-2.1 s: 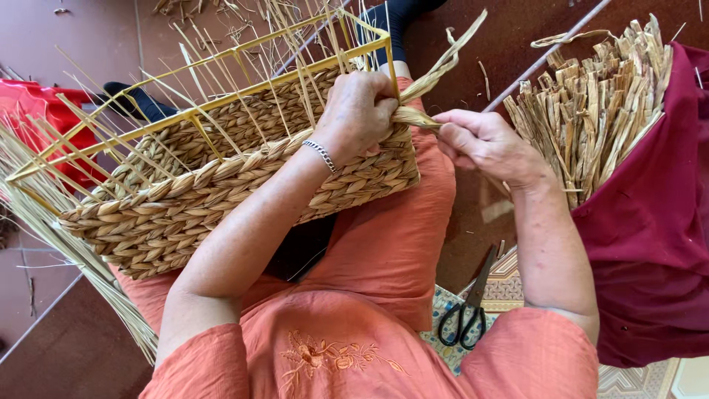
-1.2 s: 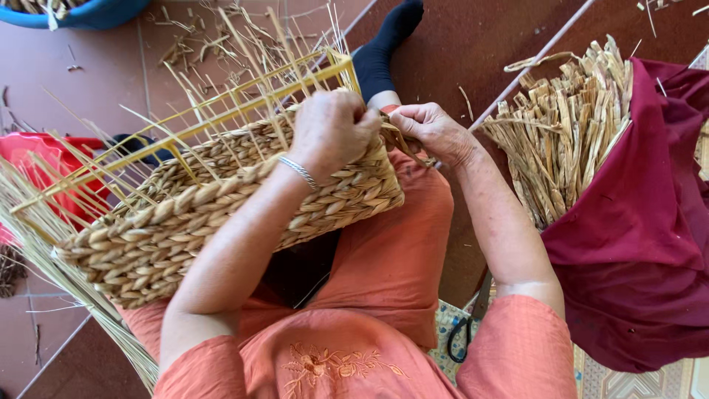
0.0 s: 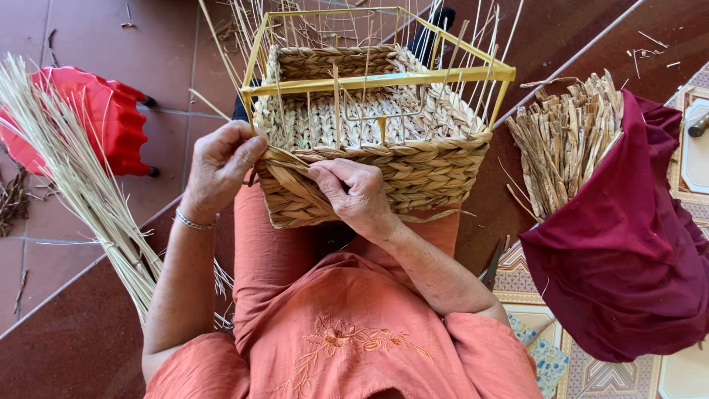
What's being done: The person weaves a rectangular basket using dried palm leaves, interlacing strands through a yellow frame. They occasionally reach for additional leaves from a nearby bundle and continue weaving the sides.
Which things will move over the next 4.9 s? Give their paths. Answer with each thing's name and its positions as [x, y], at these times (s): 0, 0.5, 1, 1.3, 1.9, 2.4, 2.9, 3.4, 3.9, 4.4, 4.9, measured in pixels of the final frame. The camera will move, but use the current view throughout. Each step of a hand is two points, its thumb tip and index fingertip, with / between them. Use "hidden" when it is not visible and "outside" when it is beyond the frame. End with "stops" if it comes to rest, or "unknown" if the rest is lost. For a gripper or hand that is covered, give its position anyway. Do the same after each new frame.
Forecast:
woven rectangular basket with yellow frame: [371, 127] [368, 128] [356, 122] stops
left hand: [265, 141]/[264, 142] [283, 157]/[280, 121] [320, 183]/[312, 166] [304, 175]/[307, 156] [301, 155]/[297, 122] [310, 182]/[323, 143] [342, 189]/[328, 170] [318, 171]/[316, 161] [329, 148]/[332, 126] [351, 186]/[348, 164] [333, 176]/[335, 161]
right hand: [315, 174]/[314, 168] [345, 173]/[345, 163] [328, 157]/[340, 162] [333, 157]/[349, 154] [329, 193]/[352, 174] [352, 174]/[353, 160] [352, 164]/[358, 163] [343, 162]/[373, 162] [362, 192]/[362, 163] [356, 168]/[357, 160] [355, 148]/[372, 144]

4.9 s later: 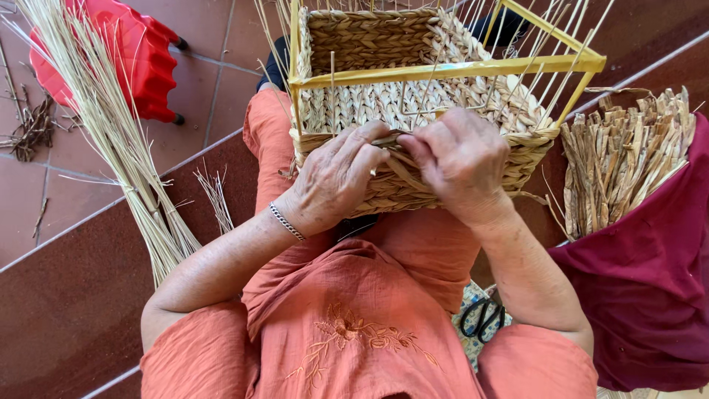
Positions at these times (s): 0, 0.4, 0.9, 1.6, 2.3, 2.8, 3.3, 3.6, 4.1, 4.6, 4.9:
woven rectangular basket with yellow frame: [412, 109] [414, 116] [392, 108] [395, 112] [392, 123] [387, 125] [387, 124] [391, 125] [382, 126] [393, 120] [399, 125]
dried palm leaf strand: hidden hidden hidden [601, 173] [508, 240] [470, 207] [471, 218] [474, 220] [463, 205] hidden hidden
left hand: [373, 166]/[380, 151] [373, 128]/[368, 128] [314, 127]/[308, 128] [330, 141]/[325, 136] [341, 172]/[349, 157] [349, 163]/[350, 158] [357, 147]/[364, 128] [377, 166]/[393, 146] [388, 185]/[377, 161] [352, 184]/[373, 167] [340, 157]/[338, 159]
right hand: [401, 138]/[421, 138] [481, 164]/[509, 145] [463, 203]/[498, 182] [580, 137]/[584, 139] [405, 196]/[419, 190] [366, 157]/[386, 167] [374, 199]/[396, 179] [396, 191]/[404, 178] [420, 170]/[423, 167] [390, 171]/[422, 166] [388, 174]/[411, 177]

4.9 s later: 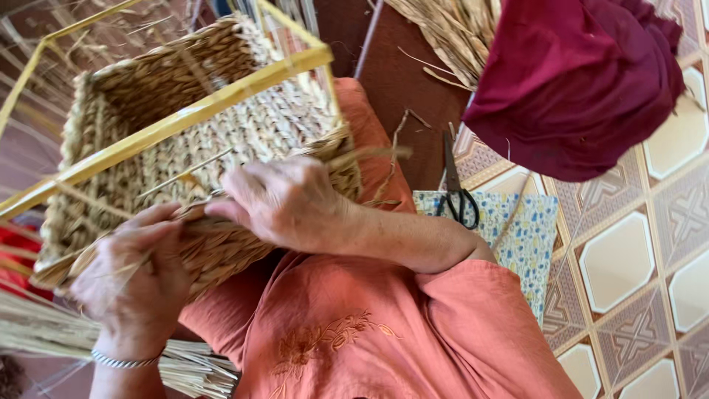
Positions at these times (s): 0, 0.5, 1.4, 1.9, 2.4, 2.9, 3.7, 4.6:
woven rectangular basket with yellow frame: [194, 155] [204, 157] [186, 161] [180, 164] [184, 163] [198, 157] [218, 156] [168, 183]
dried palm leaf strand: [449, 80] [461, 76] [516, 109] [547, 192] [542, 158] [458, 118] [401, 108] hidden
dried palm leaf strand: [511, 216] [511, 216] [511, 216] [516, 211] [499, 166] [468, 121] hidden [294, 191]
left hand: [178, 222]/[175, 228] [150, 240]/[127, 240] [91, 262]/[73, 259] [89, 266]/[72, 260] [95, 267]/[81, 258] [123, 246]/[102, 242] [175, 212]/[166, 210] [210, 240]/[201, 243]
right hand: [216, 210]/[246, 190] [425, 87]/[428, 85] [421, 150]/[431, 143] [491, 247]/[492, 250] [437, 175]/[442, 178] [375, 109]/[382, 95] [607, 100]/[612, 100] [214, 217]/[237, 206]

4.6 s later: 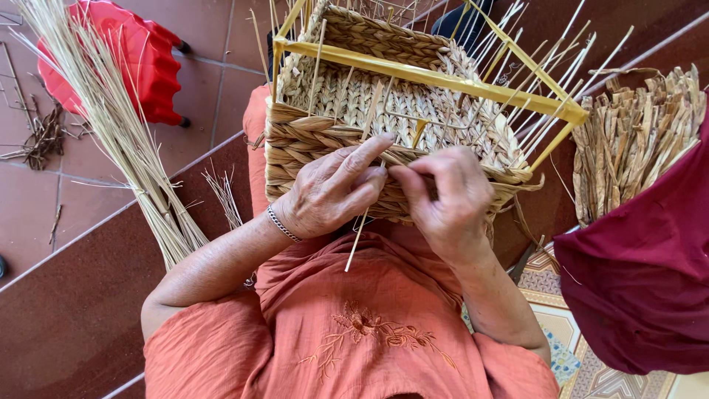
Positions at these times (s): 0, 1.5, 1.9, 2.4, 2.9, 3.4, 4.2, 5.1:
dried palm leaf strand: [482, 194] [459, 163] [525, 110] [528, 84] [575, 133] [534, 36] [294, 92] [292, 124]
left hand: [376, 180]/[372, 177] [393, 176]/[410, 150] [402, 147]/[399, 117] [394, 162]/[405, 127] [389, 163]/[390, 152] [408, 154]/[401, 116] [375, 131]/[375, 128] [317, 126]/[304, 109]
right hand: [398, 167]/[421, 172] [478, 157]/[473, 150] [439, 178]/[446, 176] [434, 138]/[437, 139] [429, 142]/[421, 129] [422, 136]/[419, 135] [423, 140]/[423, 131] [432, 138]/[436, 135]

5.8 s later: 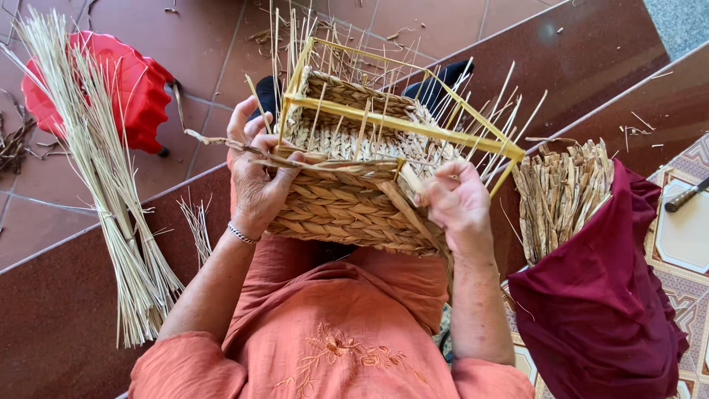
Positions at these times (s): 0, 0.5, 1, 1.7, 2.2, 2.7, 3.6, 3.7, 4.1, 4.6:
woven rectangular basket with yellow frame: [366, 155] [367, 154] [371, 158] [375, 157] [372, 158] [374, 156] [378, 154] [376, 154] [377, 154] [383, 156]
dried palm leaf strand: [305, 162] [362, 162] [455, 175] [485, 231] hidden hidden hidden hidden hidden hidden
left hand: [303, 154]/[289, 144] [300, 152]/[288, 142] [294, 154]/[282, 149] [292, 150]/[261, 121] [396, 173]/[388, 174] [392, 193]/[409, 178] [392, 203]/[400, 192] [392, 195]/[400, 187] [410, 185]/[421, 169] [411, 205]/[442, 178]
right hand: [429, 183]/[435, 177] [468, 192]/[463, 189] [529, 203]/[506, 200] [553, 266]/[549, 257] [403, 219]/[425, 203] [416, 214]/[425, 209] [421, 180]/[440, 183] [421, 185]/[440, 189] [430, 216]/[449, 207] [467, 219]/[476, 213]

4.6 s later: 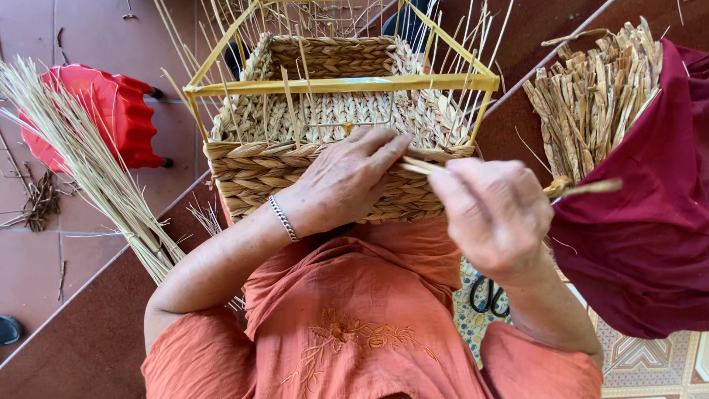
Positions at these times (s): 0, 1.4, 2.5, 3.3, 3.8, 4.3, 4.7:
woven rectangular basket with yellow frame: [336, 127] [354, 127] [346, 132] [346, 132] [346, 132] [337, 126] [332, 125]
dried palm leaf strand: hidden [493, 168] outside [672, 217] [551, 232] [489, 172] [487, 168]
left hand: [382, 174]/[408, 136] [377, 146]/[375, 140] [522, 209]/[556, 128] [471, 240]/[485, 230] [458, 241]/[470, 224] [388, 163]/[393, 148] [384, 184]/[384, 176]
right hand: [441, 180]/[447, 172] [488, 146]/[489, 147] outside unknown

